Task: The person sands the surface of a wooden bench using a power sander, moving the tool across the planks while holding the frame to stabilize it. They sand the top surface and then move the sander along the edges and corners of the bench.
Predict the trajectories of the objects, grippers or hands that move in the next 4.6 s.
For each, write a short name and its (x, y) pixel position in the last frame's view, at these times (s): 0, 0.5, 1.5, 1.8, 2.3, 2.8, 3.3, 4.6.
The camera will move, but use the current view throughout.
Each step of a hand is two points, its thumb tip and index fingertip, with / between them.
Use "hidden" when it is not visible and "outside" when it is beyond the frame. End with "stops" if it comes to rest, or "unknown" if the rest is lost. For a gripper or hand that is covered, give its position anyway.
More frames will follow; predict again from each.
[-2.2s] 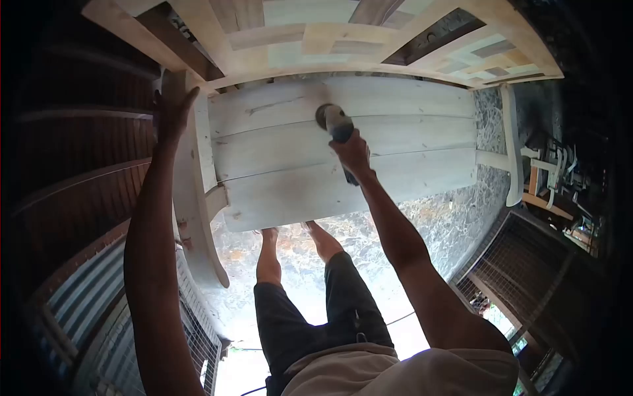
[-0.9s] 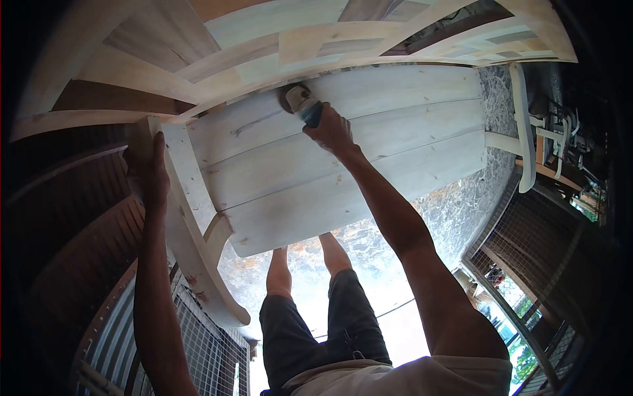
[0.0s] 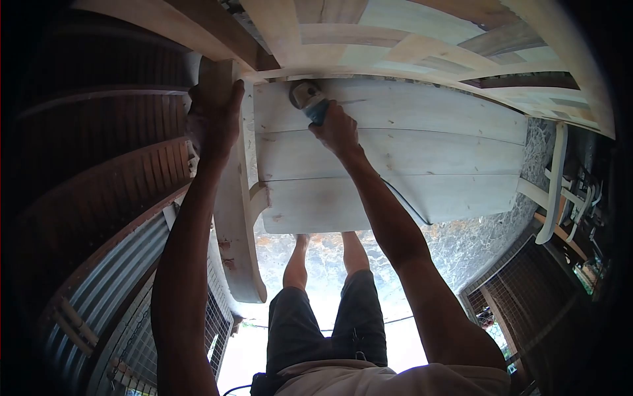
teal and silver corded power sander: (316, 109) (268, 114) (289, 114) (281, 138) (278, 150) (267, 151) (277, 163) (302, 136)
left hand: (241, 94)/(212, 83) (236, 98)/(230, 82) (246, 91)/(208, 89) stops
right hand: (312, 126)/(329, 111) (270, 131)/(282, 111) (287, 133)/(302, 114) (286, 156)/(293, 134) (283, 166)/(290, 144) (272, 168)/(279, 146) (281, 179)/(286, 157) (300, 154)/(313, 134)

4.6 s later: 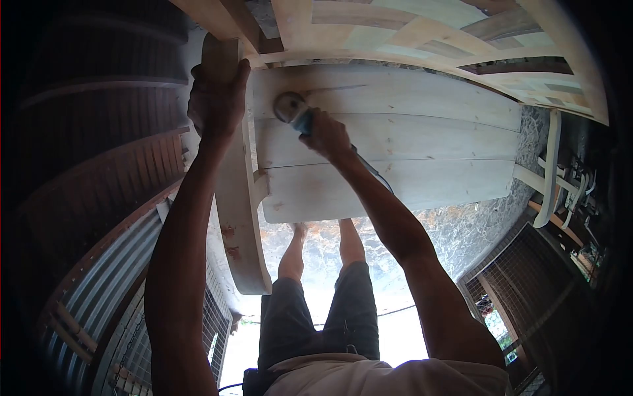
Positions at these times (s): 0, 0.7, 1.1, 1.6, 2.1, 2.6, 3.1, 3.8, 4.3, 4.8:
teal and silver corded power sander: (304, 120) (291, 139) (306, 137) (351, 123) (317, 135) (345, 114) (312, 127) (301, 136) (375, 138) (338, 127)
left hand: (250, 66)/(210, 68) (241, 67)/(219, 61) (228, 71)/(222, 57) (230, 77)/(239, 59) (247, 61)/(211, 65) (249, 61)/(212, 65) (248, 62)/(211, 68) (244, 67)/(208, 68) (227, 75)/(222, 56) (224, 79)/(236, 54)
right hand: (302, 137)/(315, 117) (293, 158)/(303, 138) (304, 154)/(317, 135) (346, 138)/(362, 123) (318, 153)/(329, 129) (340, 127)/(355, 111) (315, 144)/(325, 123) (302, 153)/(313, 132) (365, 151)/(380, 133) (333, 143)/(349, 125)

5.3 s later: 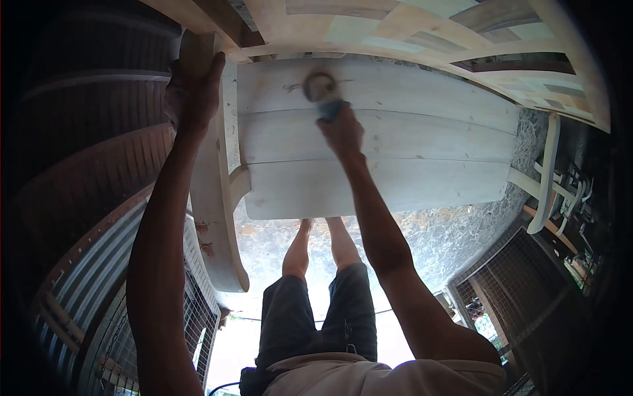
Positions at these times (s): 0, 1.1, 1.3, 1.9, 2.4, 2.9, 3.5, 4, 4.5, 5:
teal and silver corded power sander: (330, 106) (335, 110) (376, 108) (278, 96) (350, 99) (273, 163) (257, 166) (276, 159) (316, 150) (290, 177)
left hand: (205, 73)/(217, 53) (204, 78)/(219, 55) (206, 76)/(219, 53) (200, 80)/(217, 55) (206, 72)/(206, 52) (224, 61)/(190, 60) (218, 52)/(197, 50) (224, 60)/(207, 50) (226, 55)/(185, 56) (223, 49)/(183, 52)
right hand: (318, 121)/(339, 109) (329, 125)/(346, 109) (365, 120)/(384, 112) (277, 114)/(292, 93) (337, 115)/(358, 106) (275, 178)/(281, 160) (259, 179)/(264, 161) (277, 173)/(287, 156) (308, 167)/(326, 152) (291, 193)/(300, 176)

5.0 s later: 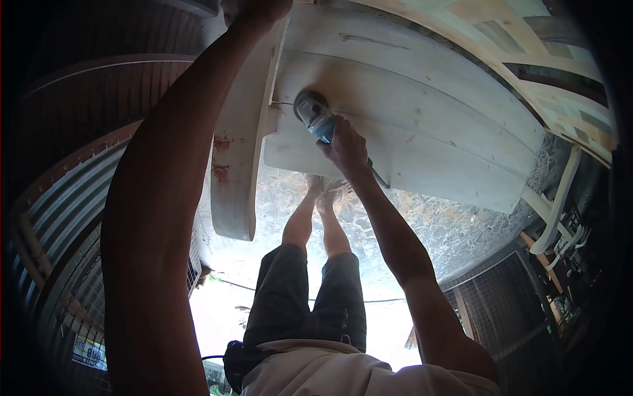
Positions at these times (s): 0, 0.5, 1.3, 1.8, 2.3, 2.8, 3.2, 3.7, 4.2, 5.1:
teal and silver corded power sander: (323, 126) (313, 146) (319, 113) (312, 133) (327, 101) (350, 120) (353, 127) (321, 105) (363, 123) (337, 131)
right hand: (320, 144)/(336, 126) (318, 159)/(324, 137) (324, 128)/(330, 107) (322, 147)/(319, 119) (330, 119)/(338, 97) (349, 137)/(362, 117) (350, 142)/(364, 120) (313, 121)/(334, 108) (351, 134)/(372, 127) (330, 143)/(349, 129)

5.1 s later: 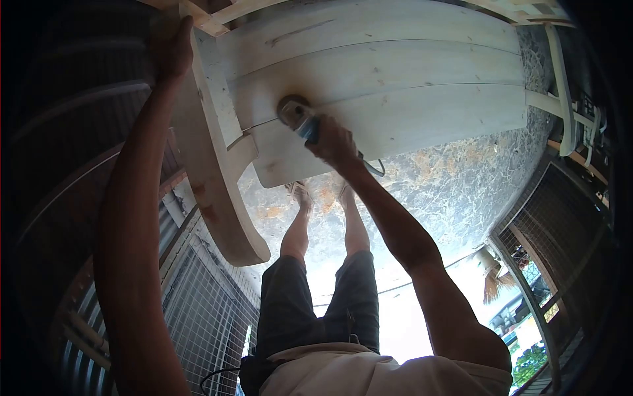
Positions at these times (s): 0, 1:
teal and silver corded power sander: (309, 128) (314, 149)
left hand: (188, 20)/(160, 26) (192, 18)/(177, 9)
right hand: (308, 142)/(318, 121) (314, 162)/(324, 141)

